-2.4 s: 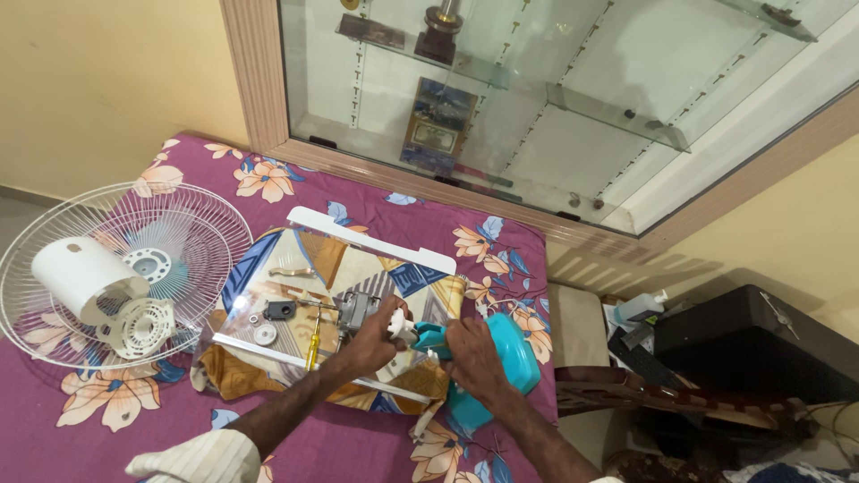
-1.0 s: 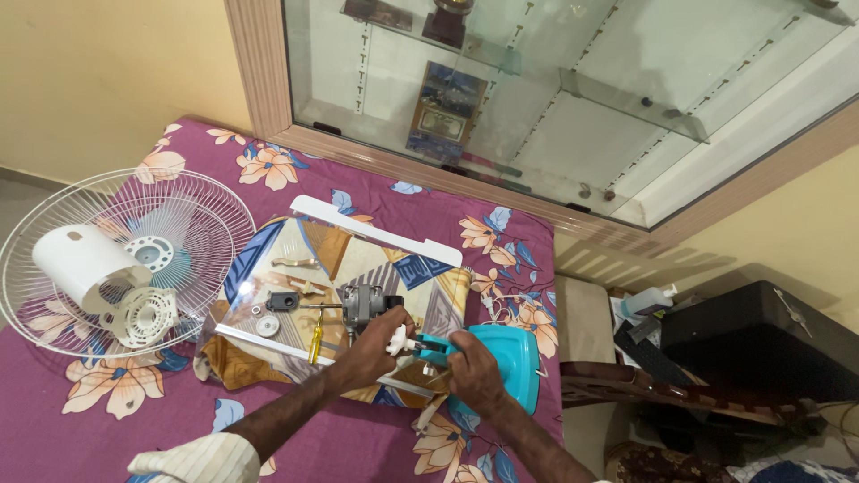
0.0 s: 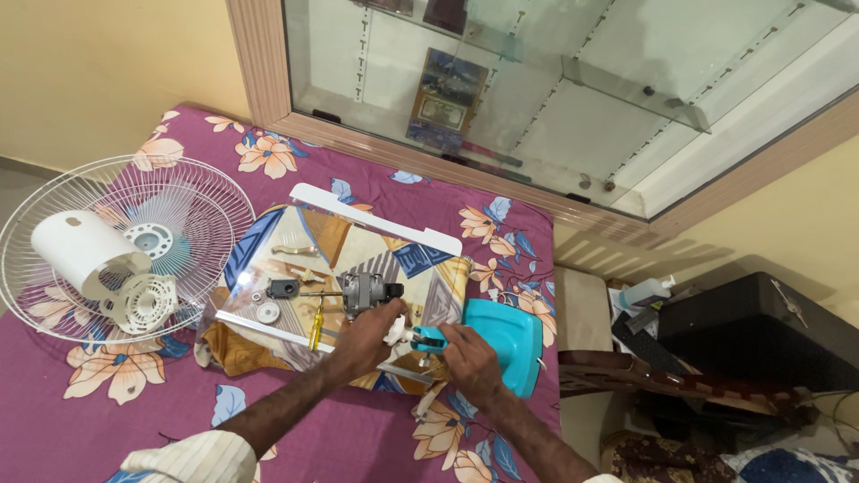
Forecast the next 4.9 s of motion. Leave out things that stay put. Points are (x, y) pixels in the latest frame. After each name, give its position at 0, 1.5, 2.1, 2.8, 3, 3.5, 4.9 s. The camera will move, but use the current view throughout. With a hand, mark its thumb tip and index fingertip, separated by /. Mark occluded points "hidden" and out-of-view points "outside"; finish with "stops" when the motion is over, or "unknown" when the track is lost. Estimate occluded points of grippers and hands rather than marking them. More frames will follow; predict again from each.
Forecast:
teal fan base with stand: (487, 346) (498, 329) (495, 324) stops
white plastic neck joint: (397, 331) (406, 316) (408, 306) (409, 306) (409, 299) (422, 298) (411, 311)
left hand: (389, 340)/(404, 317) (428, 332)/(411, 310) (418, 325)/(407, 309) (425, 318)/(423, 308) (421, 308)/(423, 303) (433, 307)/(432, 282) (401, 332)/(412, 298)
right hand: (445, 345)/(453, 350) (453, 333)/(473, 320) (448, 332)/(453, 303) (442, 332)/(443, 304) (438, 328)/(448, 307) (436, 305)/(459, 301) (435, 315)/(452, 298)

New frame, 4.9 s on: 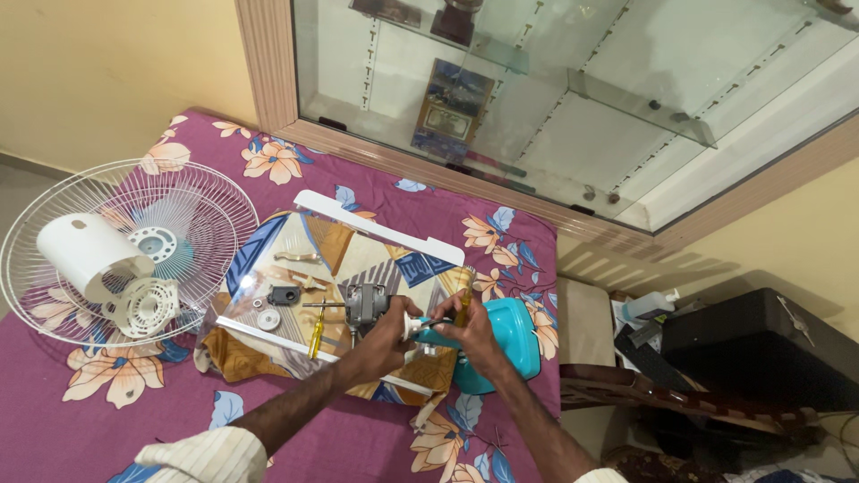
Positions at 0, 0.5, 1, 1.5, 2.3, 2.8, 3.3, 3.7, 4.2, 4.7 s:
teal fan base with stand: (494, 341) (494, 339) (501, 332) (497, 337) (514, 329) (513, 333) (512, 332) (512, 334) (513, 336) (509, 343)
white plastic neck joint: (412, 326) (414, 325) (418, 318) (407, 318) (398, 319) (394, 313) (392, 312) (389, 311) (391, 312) (391, 301)
left hand: (401, 347)/(414, 313) (426, 344)/(420, 308) (428, 338)/(423, 306) (420, 336)/(412, 306) (414, 338)/(407, 307) (406, 325)/(403, 307) (405, 329)/(404, 308) (398, 331)/(395, 304) (403, 325)/(396, 300) (399, 305)/(386, 290)
right hand: (436, 331)/(454, 313) (437, 323)/(451, 310) (463, 352)/(470, 320) (458, 342)/(461, 308) (460, 335)/(461, 307) (459, 343)/(464, 309) stops

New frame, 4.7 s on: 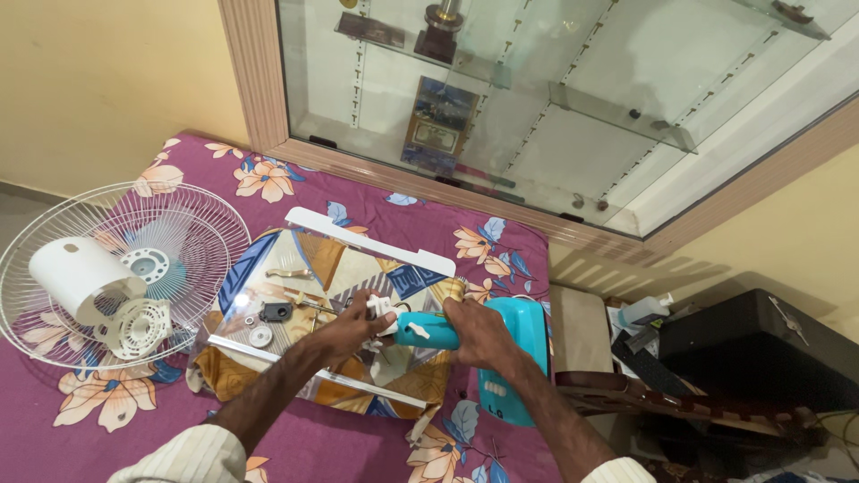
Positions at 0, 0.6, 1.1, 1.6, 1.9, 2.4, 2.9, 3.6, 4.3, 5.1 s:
teal fan base with stand: (502, 349) (493, 354) (486, 366) (492, 367) (487, 363) (492, 355) (491, 365) (493, 368) (491, 364) (484, 371)
white plastic neck joint: (384, 311) (389, 319) (394, 314) (394, 330) (384, 321) (384, 319) (405, 337) (417, 326) (421, 319) (413, 308)
left hand: (391, 314)/(379, 300) (405, 332)/(394, 310) (408, 335)/(396, 315) (391, 334)/(391, 305) (384, 342)/(391, 309) (382, 337)/(392, 306) (403, 311)/(388, 307) (415, 345)/(406, 316) (419, 330)/(407, 318) (405, 303)/(400, 322)
right hand: (452, 355)/(452, 318) (445, 354)/(453, 317) (452, 363)/(458, 313) (457, 366)/(465, 299) (457, 357)/(465, 310) (458, 351)/(469, 317) (462, 359)/(470, 322) (464, 357)/(472, 322) (460, 357)/(471, 320) (457, 362)/(469, 306)

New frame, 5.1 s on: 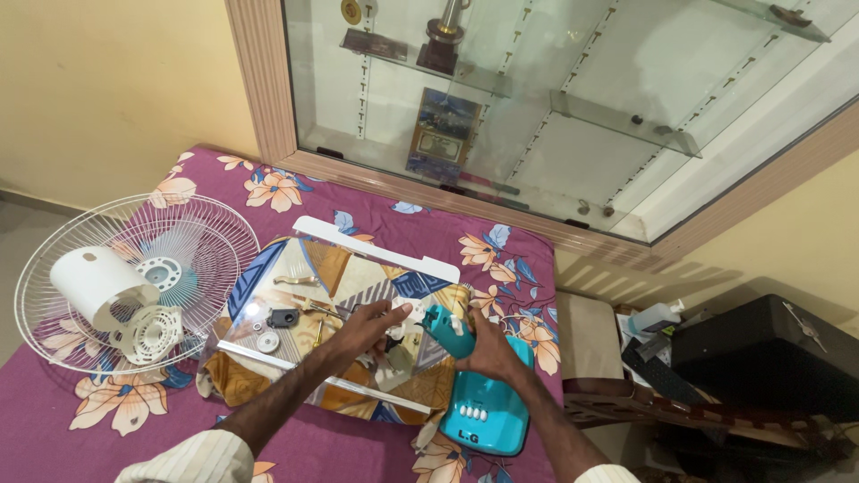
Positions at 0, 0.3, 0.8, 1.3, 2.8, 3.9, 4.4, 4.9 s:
teal fan base with stand: (483, 376) (481, 381) (484, 367) (488, 361) (484, 342) (480, 344) (484, 338) (485, 329)
white plastic neck joint: (412, 311) (408, 313) (399, 319) (394, 316) (398, 322) (390, 330) (394, 329) (429, 308)
left hand: (404, 306)/(400, 326) (396, 305)/(399, 325) (402, 318)/(396, 333) (397, 327)/(390, 340) (375, 346)/(390, 296) (389, 351)/(383, 312) (383, 346)/(389, 315) (355, 367)/(372, 323)
right hand: (456, 366)/(469, 311) (456, 368)/(462, 316) (453, 362)/(455, 323) (450, 353)/(458, 315) (448, 344)/(448, 311) (444, 342)/(438, 310) (428, 338)/(445, 327) (399, 389)/(396, 369)

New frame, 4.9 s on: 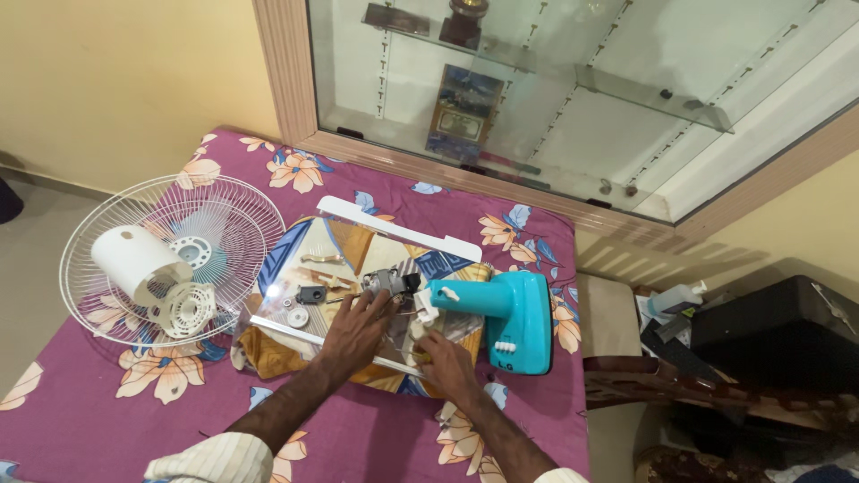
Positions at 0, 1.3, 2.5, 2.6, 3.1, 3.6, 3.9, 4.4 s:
teal fan base with stand: (499, 313) (499, 313) (513, 300) (513, 301) (506, 316) (507, 328) (502, 338) (504, 335)
white plastic neck joint: (425, 306) (425, 306) (425, 306) (425, 306) (435, 315) (424, 323) (426, 324) (434, 310)
left hand: (377, 343)/(393, 301) (403, 335)/(400, 288) (422, 336)/(404, 295) (426, 334)/(405, 297) (440, 342)/(429, 294) (426, 345)/(420, 294) (436, 343)/(432, 302) (444, 327)/(439, 292)
right hand: (420, 365)/(417, 346) (432, 366)/(418, 351) (476, 304)/(486, 263) (476, 312)/(484, 266) (460, 328)/(467, 293) (472, 333)/(464, 306) (462, 342)/(464, 309) (478, 313)/(483, 312)

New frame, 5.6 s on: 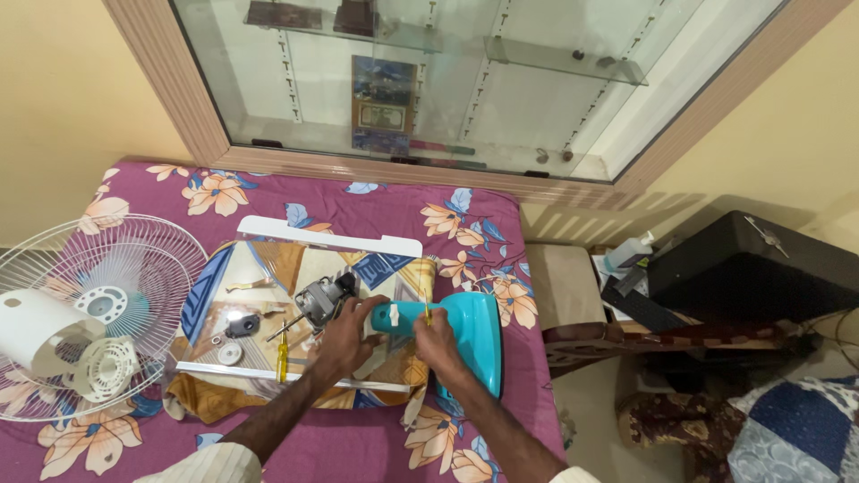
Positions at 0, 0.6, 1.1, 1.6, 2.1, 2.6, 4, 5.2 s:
yellow-handled screwdriver: (428, 314) (407, 307) (403, 317) (389, 323) (413, 303) (397, 311) hidden hidden
left hand: (388, 342)/(386, 300) (385, 341)/(384, 301) (383, 343)/(383, 303) (382, 345)/(383, 302) (376, 354)/(383, 311) (375, 354)/(379, 306) (381, 346)/(392, 293) (373, 341)/(357, 340)
right hand: (420, 320)/(425, 320) (381, 315)/(394, 312) (384, 325)/(386, 312) (379, 331)/(380, 318) (385, 325)/(391, 301) (378, 327)/(376, 300) (395, 348)/(388, 335) (417, 310)/(413, 308)

